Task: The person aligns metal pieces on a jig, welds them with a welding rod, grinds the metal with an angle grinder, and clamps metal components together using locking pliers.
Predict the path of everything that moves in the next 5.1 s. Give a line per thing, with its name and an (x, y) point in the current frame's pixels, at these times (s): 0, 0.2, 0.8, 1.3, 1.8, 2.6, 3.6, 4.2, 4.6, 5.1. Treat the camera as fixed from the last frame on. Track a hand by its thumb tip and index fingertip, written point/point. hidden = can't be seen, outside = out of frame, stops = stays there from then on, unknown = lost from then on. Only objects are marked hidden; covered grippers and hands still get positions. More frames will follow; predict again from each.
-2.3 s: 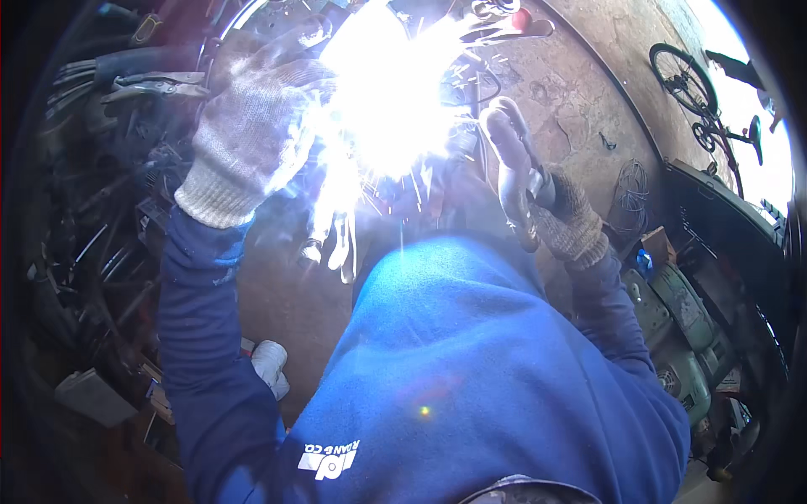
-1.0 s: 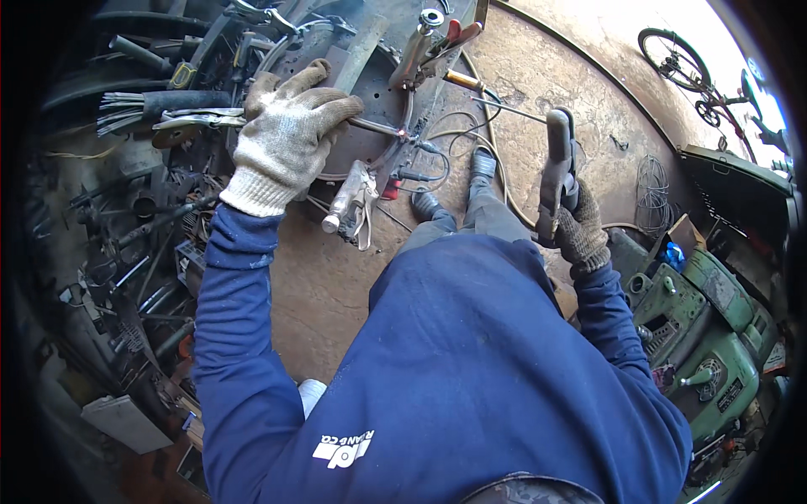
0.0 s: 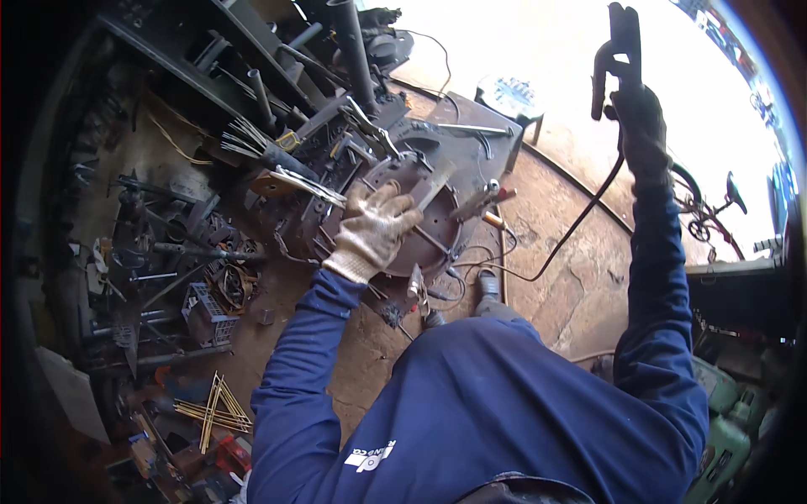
black welding electrode holder: (624, 69) outside outside hidden hidden hidden hidden hidden hidden hidden
silver locking pliers: (417, 290) (417, 290) (417, 290) (417, 290) (417, 290) hidden (407, 284) (381, 305) (405, 281) (429, 289)
left hand: (404, 230)/(417, 217) (401, 232)/(413, 219) (404, 235)/(412, 226) (374, 222)/(380, 199) (379, 226)/(385, 202) (440, 309)/(441, 269) (385, 300)/(376, 267) (383, 314)/(364, 293) (411, 292)/(418, 281) (424, 292)/(425, 275)
right hand: (615, 82)/(613, 78) outside outside (484, 1)/outside (542, 250)/(540, 240) (429, 292)/(414, 292) (398, 347)/(385, 344) (390, 365)/(387, 336) (384, 322)/(402, 294) (430, 315)/(403, 317)

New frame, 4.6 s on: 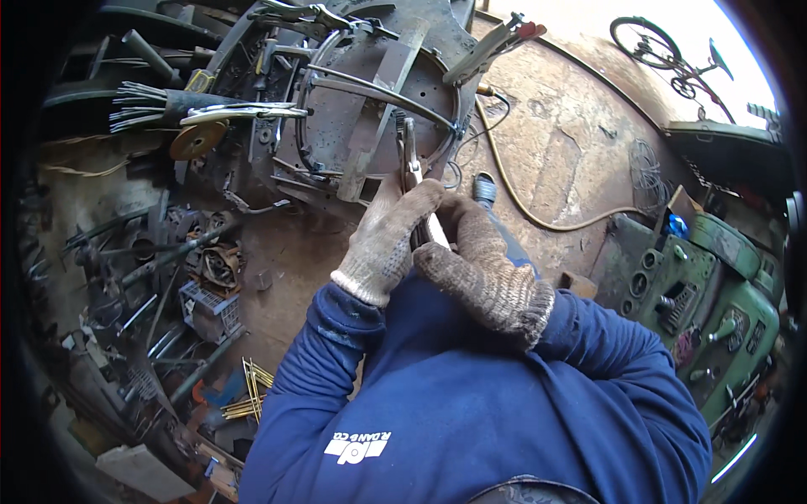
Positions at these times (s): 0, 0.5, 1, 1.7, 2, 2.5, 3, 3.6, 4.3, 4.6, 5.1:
silver locking pliers: (415, 183) (447, 183) (435, 191) (417, 166) (411, 163) (401, 161) (395, 160) stops
left hand: (426, 194)/(427, 177) (442, 189)/(432, 168) (376, 103)/(395, 81) (372, 101)/(394, 85) (370, 103)/(395, 86) (365, 104)/(395, 84) (374, 101)/(395, 85) (372, 99)/(391, 70) (330, 161)/(370, 163) (342, 145)/(383, 165) (366, 101)/(383, 76)
right hand: (414, 252)/(415, 201) (461, 217)/(421, 229) (451, 250)/(423, 232) (447, 185)/(395, 194) (427, 227)/(370, 216) (436, 180)/(355, 200) (385, 169)/(358, 168) (351, 215)/(350, 190) (348, 199)/(340, 177) (355, 186)/(341, 173) (370, 179)/(350, 174)

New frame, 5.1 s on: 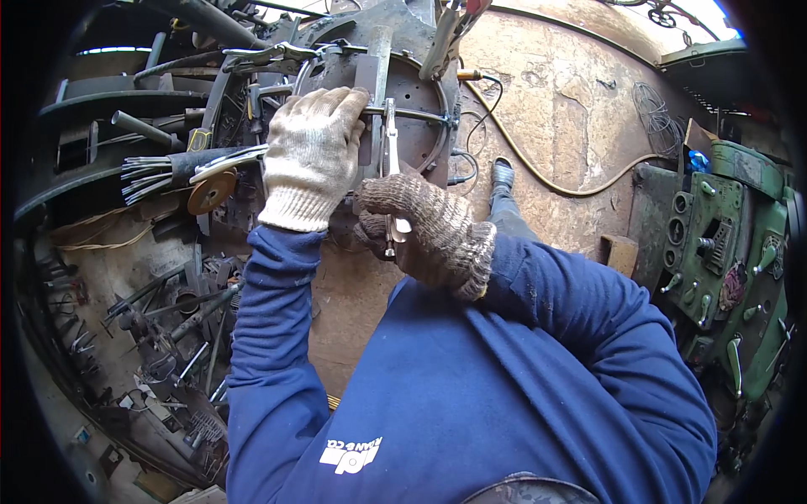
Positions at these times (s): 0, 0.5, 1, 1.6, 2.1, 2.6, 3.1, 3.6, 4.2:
silver locking pliers: (391, 166) (419, 188) (336, 218) (310, 229) (315, 220) (325, 210) (422, 185) (418, 179) (423, 178)
left hand: (354, 117)/(361, 90) (366, 131)/(361, 91) (336, 215)/(377, 167) (299, 248)/(322, 179) (309, 233)/(331, 178) (322, 204)/(355, 166) (414, 168)/(404, 166) (359, 114)/(369, 90) (359, 118)/(368, 92)
right hand: (374, 189)/(357, 189) (444, 191)/(410, 202) (392, 281)/(391, 163) (408, 214)/(402, 230) (402, 232)/(406, 200) (409, 271)/(399, 191) (433, 264)/(412, 230) (507, 176)/(412, 202) (494, 185)/(421, 204)

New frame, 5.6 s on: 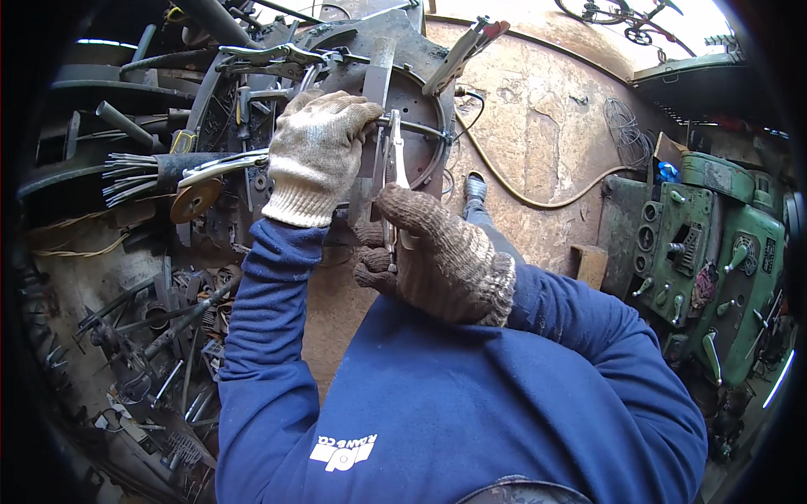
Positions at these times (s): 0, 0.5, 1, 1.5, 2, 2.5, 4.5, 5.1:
silver locking pliers: (393, 179) (388, 178) (388, 179) (391, 177) (385, 169) (388, 148) (427, 201) (409, 184)
left hand: (365, 124)/(376, 104) (361, 127)/(374, 106) (357, 135)/(371, 100) (405, 191)/(373, 160) (398, 194)/(366, 173) (401, 190)/(372, 171) (424, 206)/(420, 199) (359, 127)/(378, 106)
right hand: (395, 190)/(359, 207) (372, 219)/(348, 222) (355, 224)/(342, 230) (425, 200)/(355, 217) (352, 235)/(331, 227) (362, 281)/(350, 263) (427, 217)/(391, 217) (421, 174)/(380, 191)

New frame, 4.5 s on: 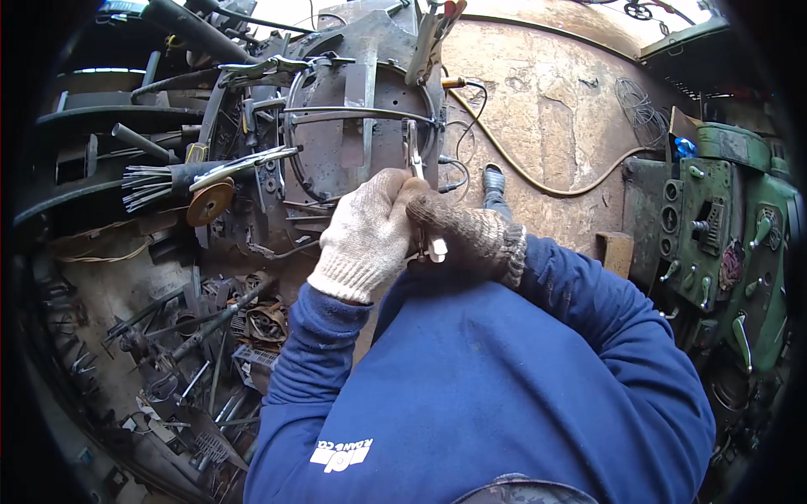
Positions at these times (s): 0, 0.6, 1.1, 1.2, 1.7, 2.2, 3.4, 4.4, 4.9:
silver locking pliers: (417, 183) (388, 163) (382, 157) (383, 156) (382, 157) stops
left hand: (414, 188)/(413, 183) (350, 121)/(364, 99) (348, 125)/(363, 102) (349, 126)/(364, 102) (349, 128)/(364, 105) (353, 140)/(338, 118) (393, 196)/(404, 178) (391, 174)/(396, 183) (330, 151)/(324, 130)
right hand: (411, 195)/(386, 203) (400, 154)/(367, 176) (364, 194)/(356, 199) (363, 193)/(354, 200) (364, 196)/(356, 201) (352, 219)/(345, 207) (348, 221)/(353, 213) (347, 222)/(346, 217) (433, 205)/(420, 189)

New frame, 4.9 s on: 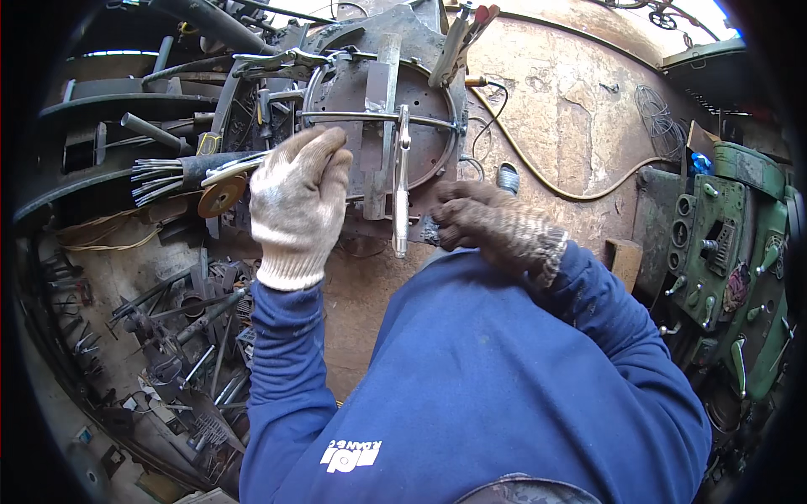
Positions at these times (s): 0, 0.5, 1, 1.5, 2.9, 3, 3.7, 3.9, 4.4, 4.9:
orange angle grinder: (474, 81) (474, 81) (474, 81) (474, 81) (474, 81) (474, 81) (470, 44) (469, 34) (465, 10) outside
left hand: (347, 156)/(341, 135) (348, 133)/(348, 112) (335, 166)/(310, 152) (377, 201)/(353, 189) (534, 126)/(530, 131) (536, 119)/(530, 124) (433, 90)/(429, 109) (433, 89)/(430, 110) (497, 17)/(485, 42) outside
right hand: (449, 214)/(435, 195) (546, 163)/(542, 158) (550, 90)/(545, 87) (476, 73)/(460, 23) (570, 37)/(574, 40) (578, 38)/(582, 41) outside outside outside outside

